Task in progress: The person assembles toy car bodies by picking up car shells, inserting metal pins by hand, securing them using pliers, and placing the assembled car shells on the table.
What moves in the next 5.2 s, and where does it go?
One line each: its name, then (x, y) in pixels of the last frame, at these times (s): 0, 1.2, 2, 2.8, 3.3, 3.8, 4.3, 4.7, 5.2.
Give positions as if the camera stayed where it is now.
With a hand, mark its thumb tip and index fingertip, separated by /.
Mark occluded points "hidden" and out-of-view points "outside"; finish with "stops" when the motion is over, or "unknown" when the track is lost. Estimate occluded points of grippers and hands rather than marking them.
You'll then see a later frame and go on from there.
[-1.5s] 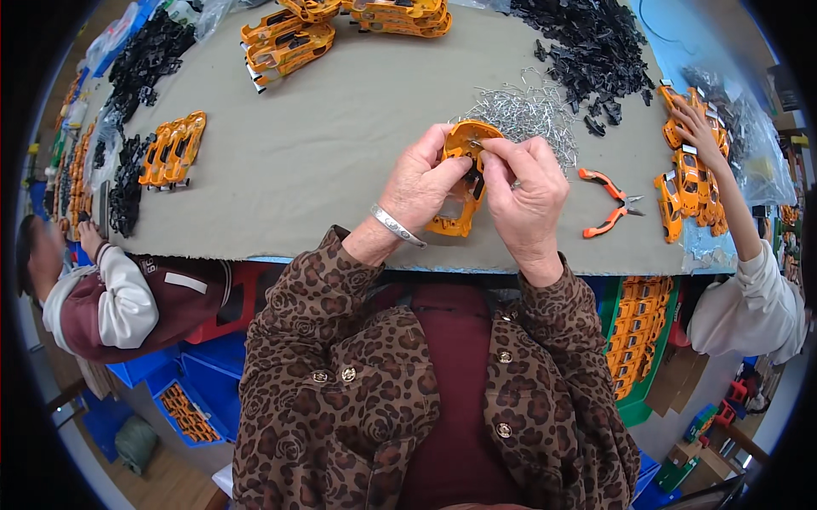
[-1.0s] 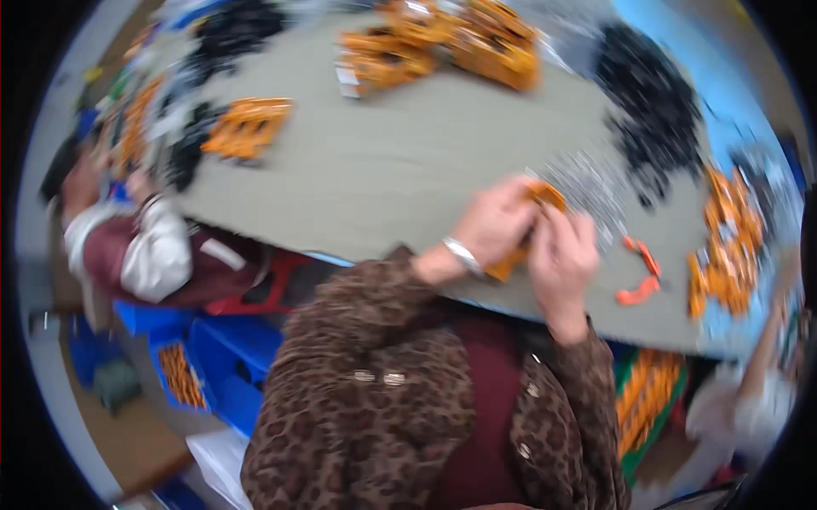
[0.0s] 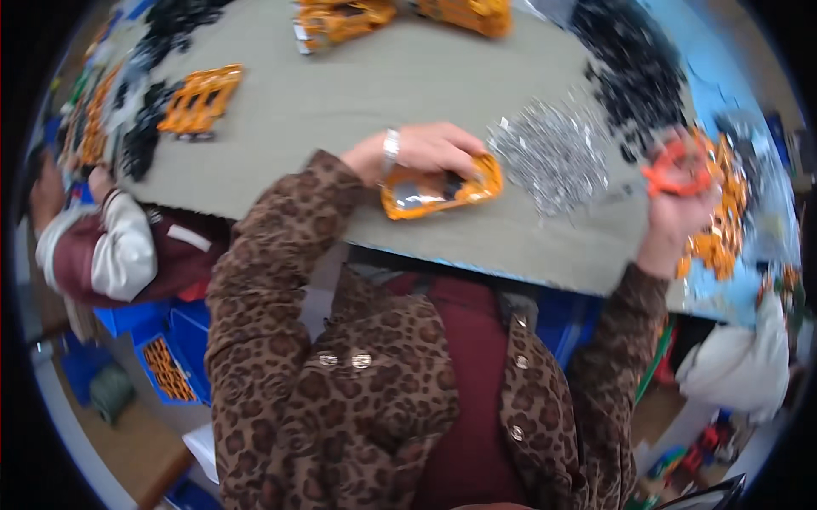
orange-handled pliers: (666, 176) (525, 182) (609, 233) (619, 235) stops
orange toy car shell: (442, 186) (452, 195) (452, 178) (242, 90) stops
orange toy car shell: (345, 23) (345, 23) (345, 23) (345, 23) (392, 53) (411, 136) (438, 150) (443, 164) (471, 182)
bent metal pin: hidden (488, 176) (470, 146) hidden hidden hidden hidden hidden hidden
left hand: (473, 173)/(484, 176) (479, 172)/(488, 176) (461, 159)/(476, 138) (311, 27)/(312, 13) (389, 62)/(375, 58) (418, 110)/(407, 92) (441, 118)/(452, 114) (446, 132)/(456, 128) (468, 143)/(479, 138)
right hand: (724, 184)/(698, 137) (595, 213)/(577, 124) (578, 228)/(604, 199) (583, 231)/(607, 201) (583, 232)/(611, 198) (580, 147)/(574, 138) (599, 158)/(597, 147) (552, 173)/(555, 168) (539, 182)/(541, 179)

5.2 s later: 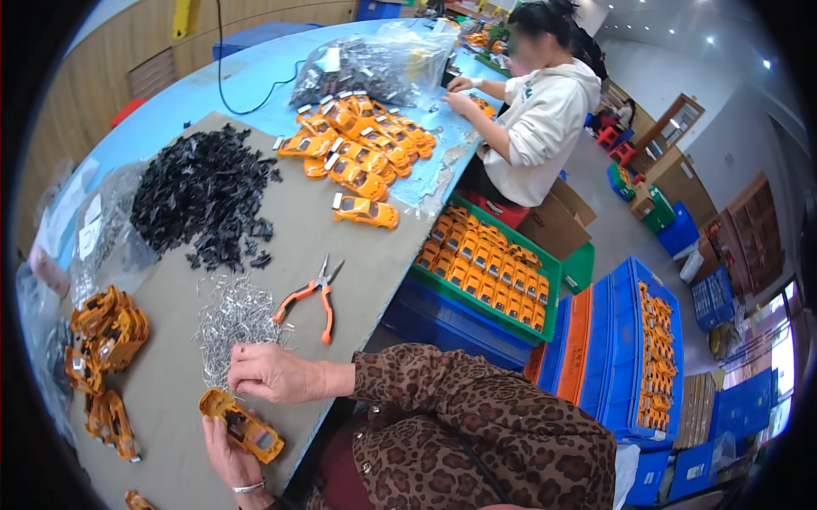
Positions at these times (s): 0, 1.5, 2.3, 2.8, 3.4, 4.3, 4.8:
orange-handled pliers: (315, 296) (315, 296) (315, 296) (315, 296) (318, 299) (230, 356) (228, 389)
orange toy car shell: (241, 426) (238, 426) (245, 423) (246, 419) (243, 446) (242, 453) (247, 447)
bent metal pin: hidden (228, 395) (228, 396) hidden hidden (242, 412) (245, 405)
left hand: (213, 416)/(214, 400) (208, 416)/(222, 394) (239, 409)/(227, 390) (234, 403)/(223, 386) (223, 425)/(225, 411) (242, 423)/(246, 409) (244, 415)/(249, 404)
right hand: (241, 388)/(239, 386) (240, 393)/(229, 391) (243, 392)/(231, 390) (265, 423)/(248, 406) (325, 341)/(283, 324) (239, 288)/(169, 321) (208, 361)/(181, 361)

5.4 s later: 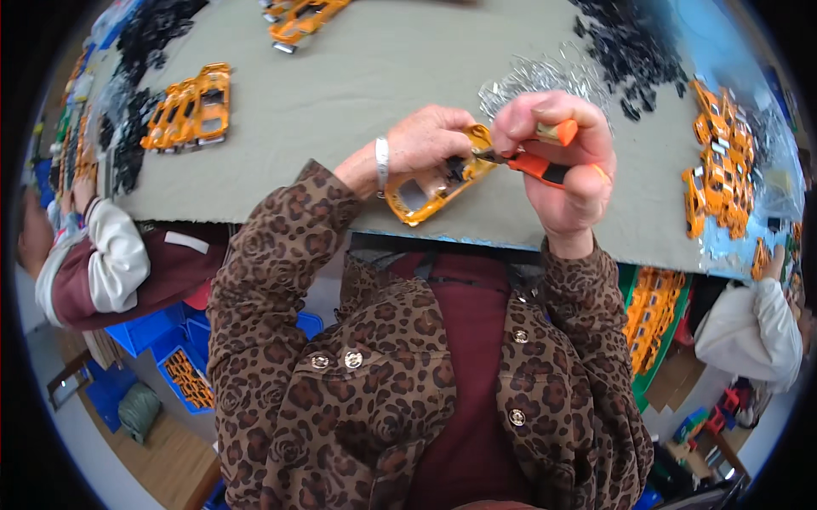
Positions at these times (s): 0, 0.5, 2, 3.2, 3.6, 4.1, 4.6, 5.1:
orange-handled pliers: (530, 153) (635, 196) (632, 190) stops
orange toy car shell: (440, 177) (274, 100) (207, 104) stops
orange toy car shell: (309, 19) (309, 19) (329, 15) (500, 93) (502, 89) (496, 104) (493, 153) (486, 169)
left hand: (471, 147)/(480, 147) (283, 80)/(281, 64) (321, 46)/(323, 36) (499, 90)/(511, 69) (501, 86)/(514, 66) (490, 93)/(504, 74) (486, 152)/(496, 113) (482, 131)/(495, 127)
right hand: (603, 209)/(541, 114) (611, 186)/(631, 160) (613, 179)/(627, 151) (557, 89)/(555, 76) (555, 83)/(550, 64) (550, 104)/(543, 103) (569, 133)/(569, 127) (519, 149)/(520, 134)

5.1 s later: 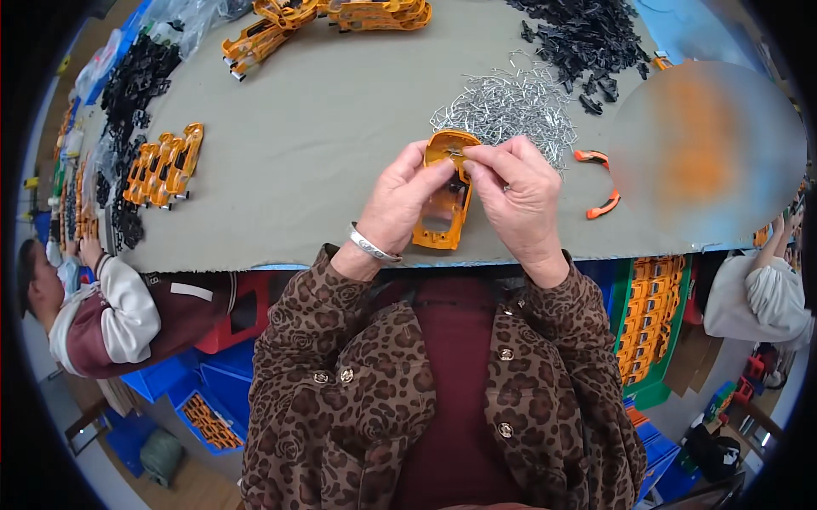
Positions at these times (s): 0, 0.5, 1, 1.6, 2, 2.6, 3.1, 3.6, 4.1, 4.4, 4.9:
orange-handled pliers: (604, 185) (604, 185) (604, 185) (633, 157) (506, 131) (472, 182) (508, 173) (609, 198) stops
orange toy car shell: (446, 190) (446, 189) (448, 191) (404, 199) (403, 202) (400, 203) (392, 207) (348, 190) (255, 179) (154, 165) hidden
bent metal pin: (456, 153) (458, 152) (457, 158) (439, 175) hidden hidden hidden (368, 145) hidden hidden hidden
left hand: (436, 154)/(451, 147) (449, 170)/(456, 148) (445, 157)/(453, 143) (430, 169)/(444, 166) (434, 174)/(448, 171) (435, 170)/(445, 171) (421, 166)/(428, 164) (365, 165)/(376, 137) (265, 152)/(267, 127) (157, 150)/(150, 139) (237, 35)/(226, 22)
right hand: (474, 165)/(472, 150) (473, 163)/(472, 151) (476, 206)/(480, 169) (656, 174)/(645, 101) (612, 97)/(520, 52) (505, 208)/(485, 132) (601, 220)/(530, 121) (576, 198)/(593, 165) (586, 210)/(602, 178) (584, 206)/(601, 173) (576, 209)/(597, 177)

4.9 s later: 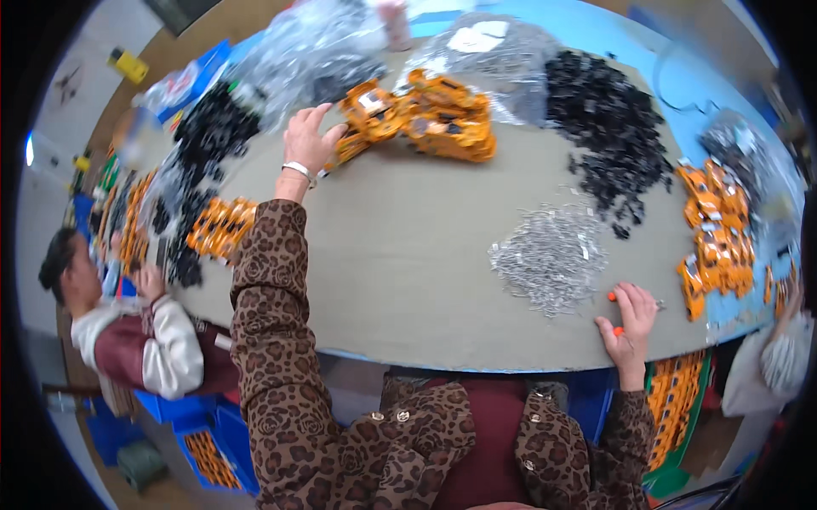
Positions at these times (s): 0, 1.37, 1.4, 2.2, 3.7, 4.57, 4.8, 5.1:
orange toy car shell: (342, 145) (394, 183) (397, 194) (516, 282) (499, 293) (501, 298) stops
bent metal pin: hidden hidden hidden hidden (565, 272) (511, 271) stops
left hand: (331, 125)/(322, 109) (402, 174)/(404, 152) (401, 180)/(405, 159) (508, 267)/(531, 239) (494, 290)/(507, 262) (504, 285)/(506, 261) stops
right hand: (601, 317)/(620, 289) (556, 241)/(555, 237) (556, 239)/(555, 235) (543, 259)/(542, 254) (569, 276)/(569, 272) (524, 287)/(522, 273) stops

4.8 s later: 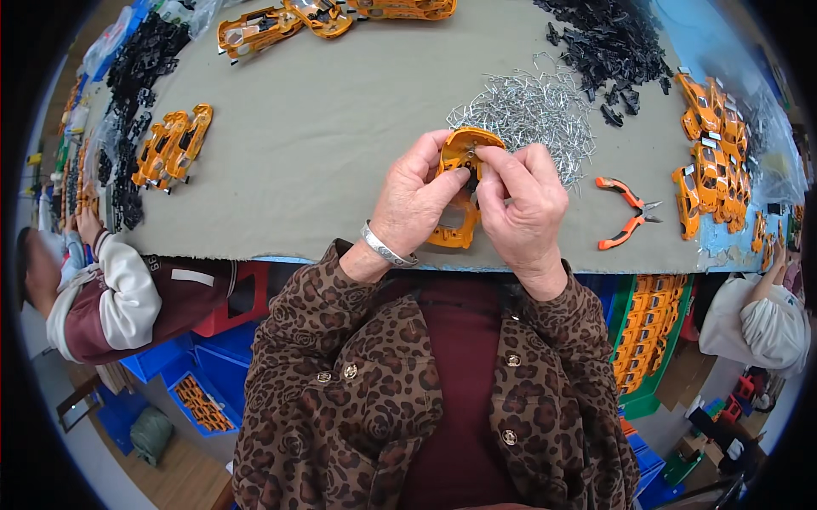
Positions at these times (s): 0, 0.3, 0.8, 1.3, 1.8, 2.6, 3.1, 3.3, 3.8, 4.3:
orange-handled pliers: (628, 212) (628, 212) (628, 212) (628, 212) (655, 187) (508, 165) (506, 193) (643, 219) (616, 202) (616, 202)
orange toy car shell: (462, 186) (461, 190) (466, 189) (424, 190) (428, 190) (431, 197) (427, 195) (415, 187) (169, 132) (163, 148)
bent metal pin: (472, 150) (472, 152) (478, 150) (448, 154) (466, 172) hidden hidden hidden hidden hidden
left hand: (463, 168)/(466, 139) (469, 169)/(469, 140) (474, 171)/(472, 138) (434, 150)/(446, 136) (454, 163)/(462, 161) (455, 169)/(460, 168) (449, 162)/(456, 154) (419, 157)/(424, 145) (172, 116)/(165, 103) (206, 141)/(178, 133)
right hand: (490, 170)/(487, 151) (492, 171)/(489, 152) (497, 167)/(494, 152) (574, 225)/(582, 180) (662, 201)/(674, 139) (592, 152)/(547, 106) (590, 259)/(521, 161) (645, 272)/(648, 174) (591, 209)/(606, 177) (595, 207)/(605, 178)

